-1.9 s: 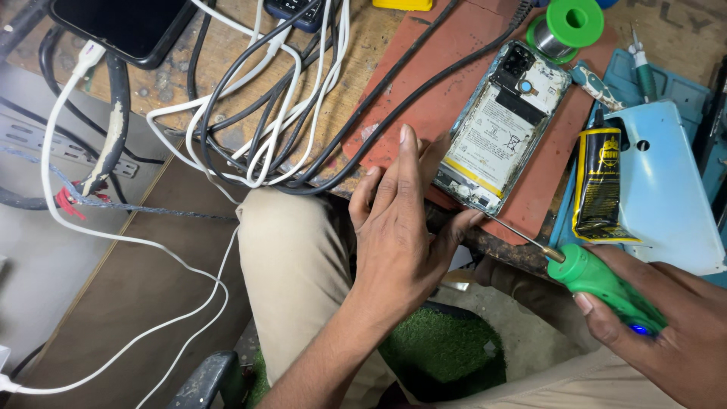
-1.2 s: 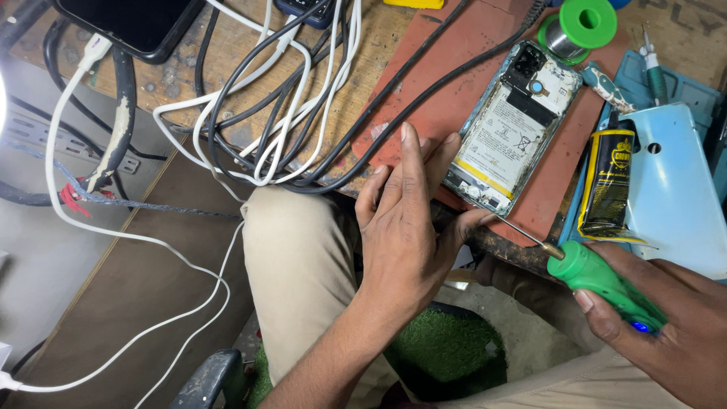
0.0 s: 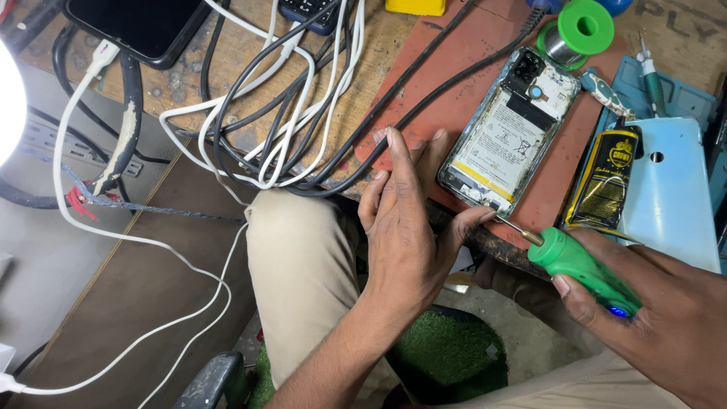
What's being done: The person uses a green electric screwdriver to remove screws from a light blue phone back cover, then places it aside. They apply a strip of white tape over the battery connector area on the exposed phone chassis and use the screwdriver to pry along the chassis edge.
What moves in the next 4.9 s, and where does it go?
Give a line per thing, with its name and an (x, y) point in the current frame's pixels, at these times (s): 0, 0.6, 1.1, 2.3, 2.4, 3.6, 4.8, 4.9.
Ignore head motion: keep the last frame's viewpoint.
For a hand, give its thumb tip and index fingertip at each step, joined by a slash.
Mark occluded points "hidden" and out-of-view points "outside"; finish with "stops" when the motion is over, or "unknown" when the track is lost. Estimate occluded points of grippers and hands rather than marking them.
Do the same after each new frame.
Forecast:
green electric screwdriver: (579, 268) (612, 291) (610, 290) (596, 284) (595, 283) (552, 320) stops
open phone chassis with exposed battery: (509, 133) (512, 135) (518, 146) stops
left hand: (489, 218)/(389, 133) (531, 253)/(432, 144) (466, 214)/(428, 114) (482, 233)/(397, 126) (483, 234)/(399, 125) (484, 244)/(410, 128) stops
right hand: (554, 284)/(575, 233) (596, 303)/(609, 253) (593, 308)/(603, 255) (572, 305)/(579, 245) (572, 305)/(580, 246) (558, 333)/(571, 299) (552, 334)/(569, 298) (552, 335)/(568, 297)

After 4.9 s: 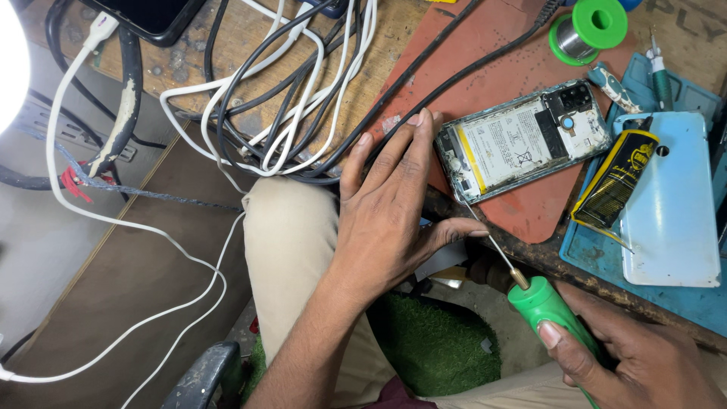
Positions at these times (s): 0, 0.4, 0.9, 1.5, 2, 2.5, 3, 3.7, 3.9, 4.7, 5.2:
green electric screwdriver: (548, 318) (544, 321) (533, 335) (543, 319) (540, 320) (538, 318) (605, 328) (620, 270) (627, 284) (625, 342) (620, 340)
open phone chassis with exposed battery: (523, 142) (522, 142) (523, 143) (524, 141) (524, 142) (523, 141) (518, 144) (494, 159) (503, 172) (504, 147) (504, 147)
left hand: (483, 242)/(419, 121) (482, 244)/(419, 122) (486, 256)/(414, 117) (491, 249)/(420, 120) (489, 249)/(421, 120) (488, 248)/(421, 121) (465, 208)/(444, 95) (463, 196)/(542, 100) (448, 202)/(555, 125) (574, 330)/(489, 231) (589, 362)/(551, 303)
right hand: (546, 331)/(562, 293) (540, 341)/(550, 298) (542, 344)/(547, 309) (550, 322)/(546, 298) (549, 326)/(551, 299) (549, 324)/(547, 299) (614, 331)/(607, 302) (659, 265)/(619, 227) (649, 278)/(626, 245) (618, 359)/(619, 303) (617, 364)/(613, 304)

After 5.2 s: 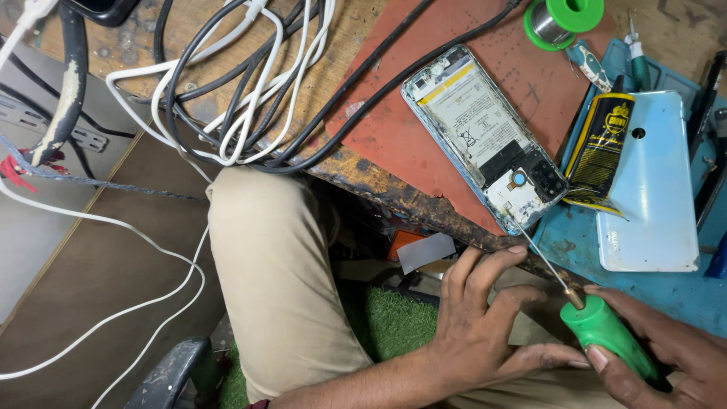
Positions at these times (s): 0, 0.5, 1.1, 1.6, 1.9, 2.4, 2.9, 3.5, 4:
green electric screwdriver: (601, 332) (594, 329) (588, 323) (585, 322) (584, 318) stops
left hand: (566, 354)/(531, 295) (558, 348)/(542, 291) (547, 344)/(535, 282) (544, 341)/(533, 283) (548, 343)/(540, 285) (552, 343)/(542, 287) (555, 342)/(541, 287) (554, 343)/(542, 286) (549, 341)/(540, 285)
right hand: (598, 355)/(595, 296) (586, 349)/(590, 293) (574, 342)/(584, 285) (572, 339)/(580, 283) (570, 336)/(576, 282) (563, 333)/(581, 280) (566, 332)/(583, 276) (562, 332)/(581, 278) (561, 332)/(577, 279)

